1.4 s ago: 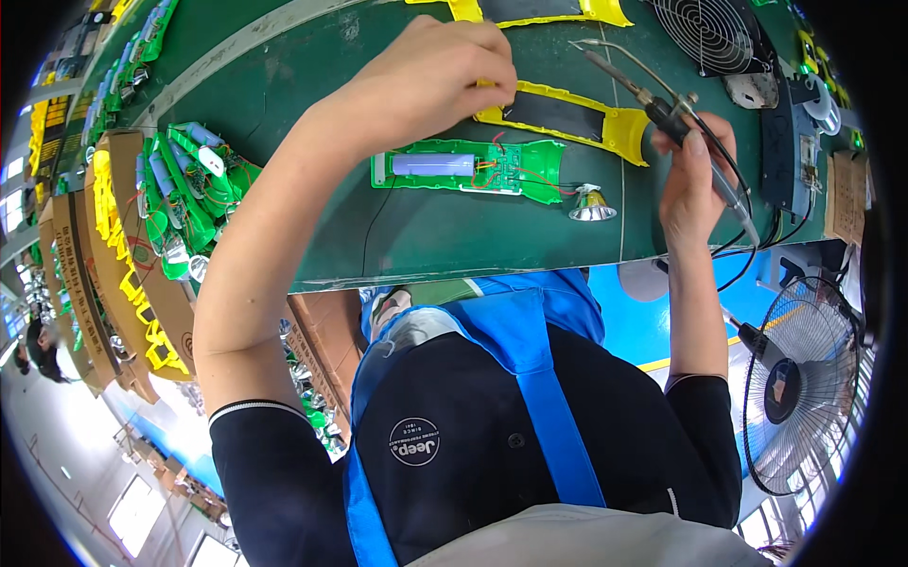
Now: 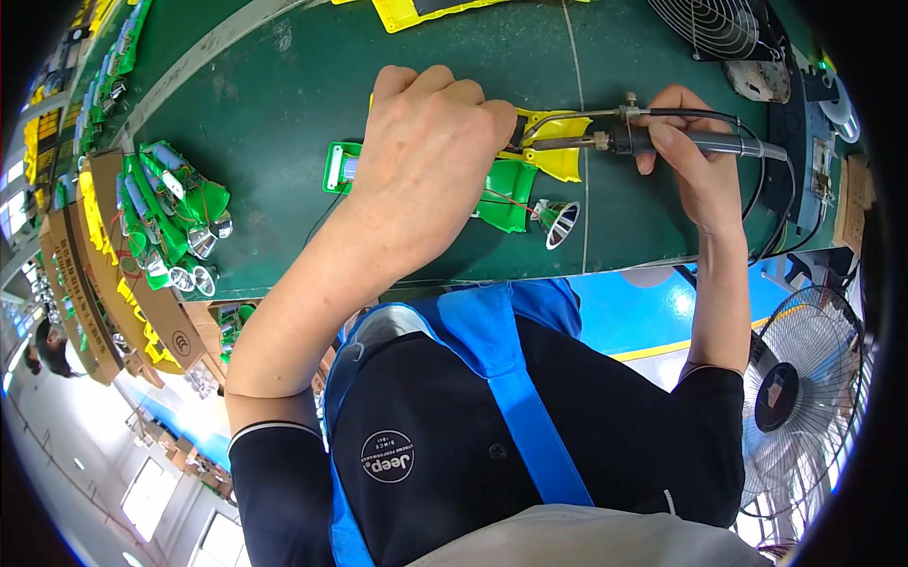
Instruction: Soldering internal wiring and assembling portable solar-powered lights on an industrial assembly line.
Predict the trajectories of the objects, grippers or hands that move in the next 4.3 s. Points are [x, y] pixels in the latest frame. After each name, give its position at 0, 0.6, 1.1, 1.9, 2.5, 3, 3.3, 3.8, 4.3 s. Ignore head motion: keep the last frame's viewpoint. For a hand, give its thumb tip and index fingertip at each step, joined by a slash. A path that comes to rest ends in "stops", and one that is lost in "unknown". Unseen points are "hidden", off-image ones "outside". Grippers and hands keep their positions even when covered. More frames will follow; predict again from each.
soldering iron with solder feed tube: [645, 140] [649, 151] [657, 150] [670, 163] [659, 167] [620, 169] [607, 187] [605, 190] [628, 188]
left hand: [486, 131]/[482, 133] [477, 141]/[487, 137] [476, 141]/[486, 137] [412, 174]/[354, 125] [411, 207]/[423, 194] [431, 199]/[436, 198] [427, 194]/[441, 187] [435, 185]/[430, 190] [429, 186]/[433, 183]
right hand: [653, 127]/[642, 124] [659, 144]/[648, 139] [674, 146]/[659, 136] [699, 188]/[684, 157] [690, 188]/[672, 160] [638, 155]/[619, 154] [613, 174]/[607, 168] [609, 178]/[606, 167] [649, 178]/[629, 165]

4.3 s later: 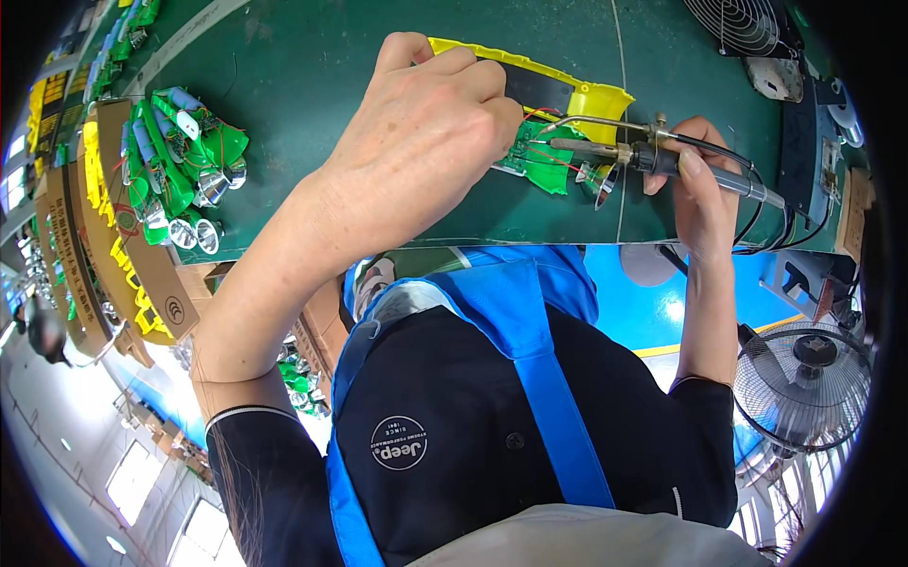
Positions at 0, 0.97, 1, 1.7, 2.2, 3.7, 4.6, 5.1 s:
soldering iron with solder feed tube: [664, 162] [659, 67] [657, 61] [618, 71] [648, 51] [632, 162] [668, 108] [628, 41]
yellow shell with solar panel: [536, 85] outside outside outside hidden hidden hidden hidden
green light body with battery and reflector: [522, 153] outside outside hidden hidden hidden hidden hidden
yellow shell with solar panel: hidden [569, 41] [568, 40] [538, 60] [509, 26] [500, 36] [500, 36] [529, 36]
green light body with battery and reflector: hidden hidden hidden outside [483, 93] [441, 147] stops
left hand: [477, 137]/[481, 135] outside outside outside [468, 167]/[439, 71] [475, 117]/[470, 109] [475, 119]/[467, 107] [534, 72]/[512, 45]
right hand: [686, 151]/[663, 142] [635, 70]/[655, 45] [637, 77]/[657, 55] [591, 84]/[612, 53] [603, 37]/outside [642, 152]/[641, 144] [685, 127]/[683, 103] [613, 46]/[633, 14]

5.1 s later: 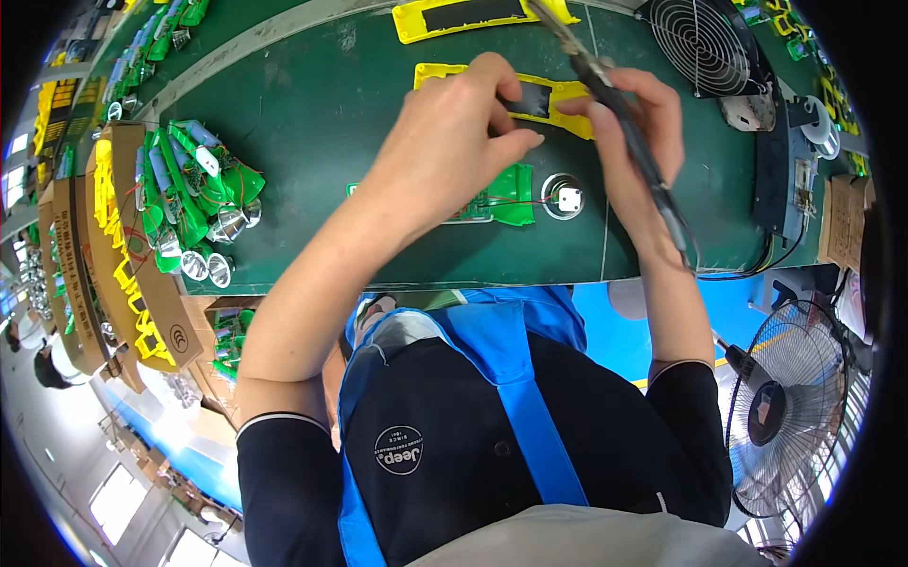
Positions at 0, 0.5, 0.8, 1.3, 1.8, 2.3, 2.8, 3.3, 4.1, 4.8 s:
soldering iron with solder feed tube: [607, 99] [644, 153] [648, 147] [614, 138] [605, 142] [624, 144] [633, 150] [659, 132] [667, 154] [646, 163]
yellow shell with solar panel: [522, 98] [538, 134] [538, 127] [537, 131] [534, 129] [537, 129] [542, 129] [545, 125] [553, 154] [553, 154]
left hand: [525, 131]/[507, 107] [459, 112]/[466, 116] [466, 135]/[462, 130] [481, 118]/[473, 114] [481, 115]/[471, 110] [479, 115]/[469, 109] [477, 117]/[470, 108] [499, 166]/[490, 148] [510, 155]/[519, 148] [511, 154]/[519, 151]
right hand: [594, 105]/[612, 73] [638, 171]/[655, 135] [648, 163]/[658, 139] [622, 123]/[617, 127] [610, 128]/[608, 128] [637, 130]/[628, 127] [647, 140]/[635, 133] [670, 141]/[668, 118] [684, 143]/[665, 137] [652, 149]/[645, 152]

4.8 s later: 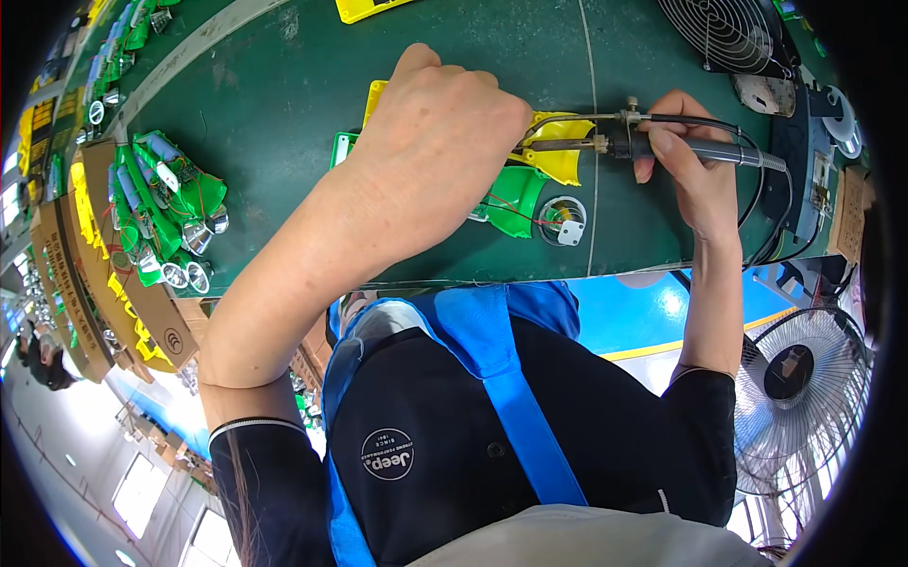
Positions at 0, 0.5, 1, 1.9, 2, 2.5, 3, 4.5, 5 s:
soldering iron with solder feed tube: [645, 146] [675, 145] [645, 152] [676, 164] [681, 165] [689, 150] [670, 176] [621, 194] [640, 179]
left hand: [482, 138]/[492, 134] [490, 129]/[483, 130] [492, 129]/[477, 135] [499, 125]/[481, 130] [497, 126]/[480, 128] [360, 210]/[336, 191] [441, 198]/[441, 197] [444, 188]/[440, 191] [440, 186]/[442, 189]
right hand: [652, 132]/[644, 132] [700, 135]/[677, 125] [655, 140]/[645, 138] [706, 167]/[682, 149] [709, 169]/[687, 151] [718, 161]/[694, 137] [696, 179]/[672, 161] [640, 181]/[627, 166] [666, 171]/[641, 153]

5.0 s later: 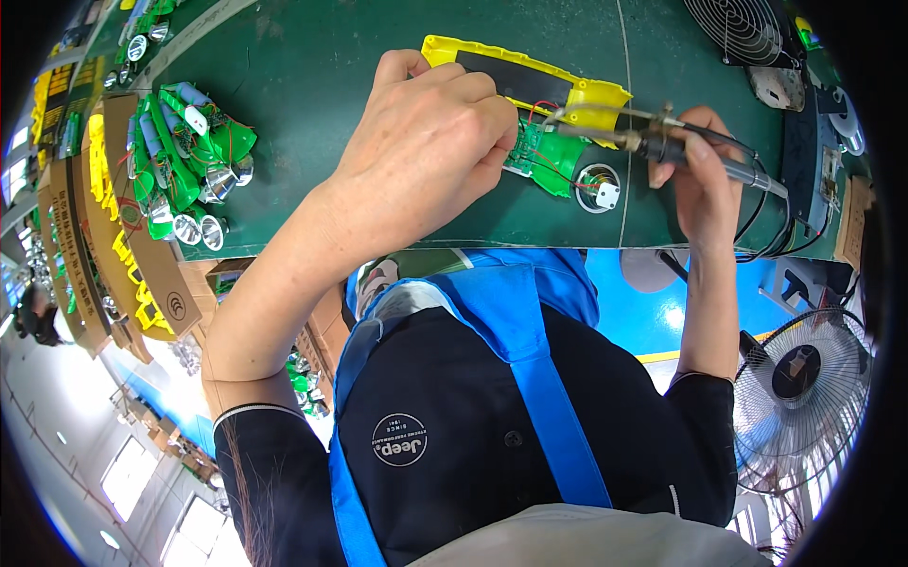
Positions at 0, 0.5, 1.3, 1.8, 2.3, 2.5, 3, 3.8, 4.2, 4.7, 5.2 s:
soldering iron with solder feed tube: [670, 150] [720, 32] [632, 59] [632, 57] [725, 57] [746, 221] [729, 217] [657, 176] [668, 176] [690, 147] [711, 116]
yellow shell with solar panel: [525, 85] [534, 87] outside outside hidden hidden hidden hidden hidden hidden hidden
green light body with battery and reflector: [525, 152] [525, 152] outside outside hidden hidden hidden hidden hidden hidden hidden
green light body with battery and reflector: hidden hidden outside outside [498, 94] [472, 129] stops
left hand: [483, 141]/[486, 142] [486, 89]/[475, 61] outside outside [498, 115]/[468, 66] [490, 78]/[493, 67] [512, 100]/[518, 91] [513, 118]/[526, 110] [514, 121]/[523, 112] [518, 119]/[523, 112] [519, 105]/[523, 93]
right hand: [694, 141]/[668, 128] [722, 34]/[712, 3] [611, 51]/[626, 18] [603, 60]/[618, 22] [705, 71]/[740, 51] [749, 247]/[765, 228] [752, 233]/[745, 205] [671, 169]/[668, 161] [677, 177]/[673, 164] [716, 163]/[704, 143] [721, 141]/[727, 111]

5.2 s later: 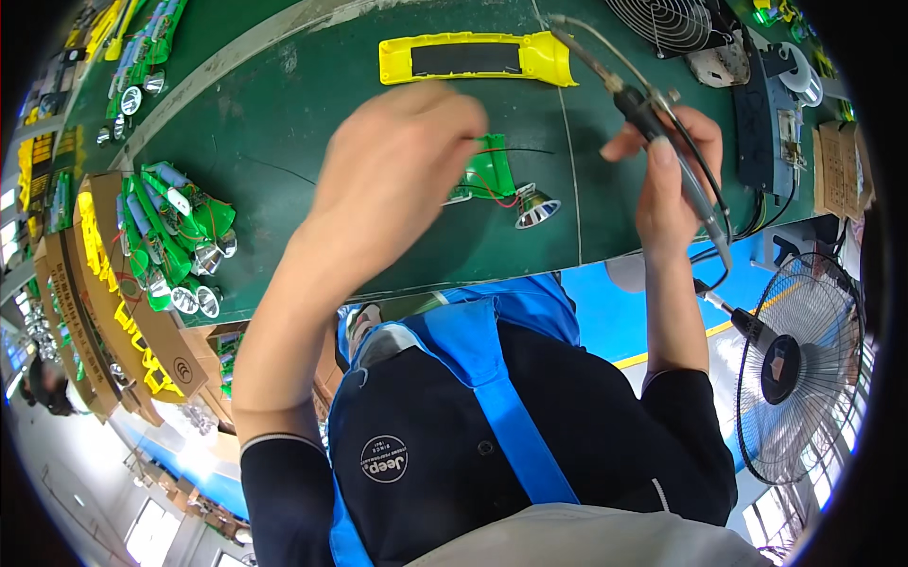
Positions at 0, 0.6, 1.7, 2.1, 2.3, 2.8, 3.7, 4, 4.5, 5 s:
soldering iron with solder feed tube: [644, 119] [559, 88] [587, 118] [582, 118] [606, 124] [584, 124] [608, 125] [609, 123] [626, 112] [578, 96]
yellow shell with solar panel: [475, 58] [465, 58] [501, 101] [501, 100] [501, 100] [503, 102] [514, 102] [518, 103] [523, 104] [495, 131]
left hand: [458, 154]/[459, 142] [426, 107]/[428, 108] [450, 100]/[441, 102] stops
right hand: [656, 142]/[661, 108] [525, 67]/[526, 40] [598, 102]/[593, 104] [590, 103]/[590, 103] [609, 108]/[603, 107] [588, 111]/[584, 108] [625, 124]/[614, 112] [626, 124]/[616, 111] [640, 119]/[631, 101] [598, 101]/[581, 76]

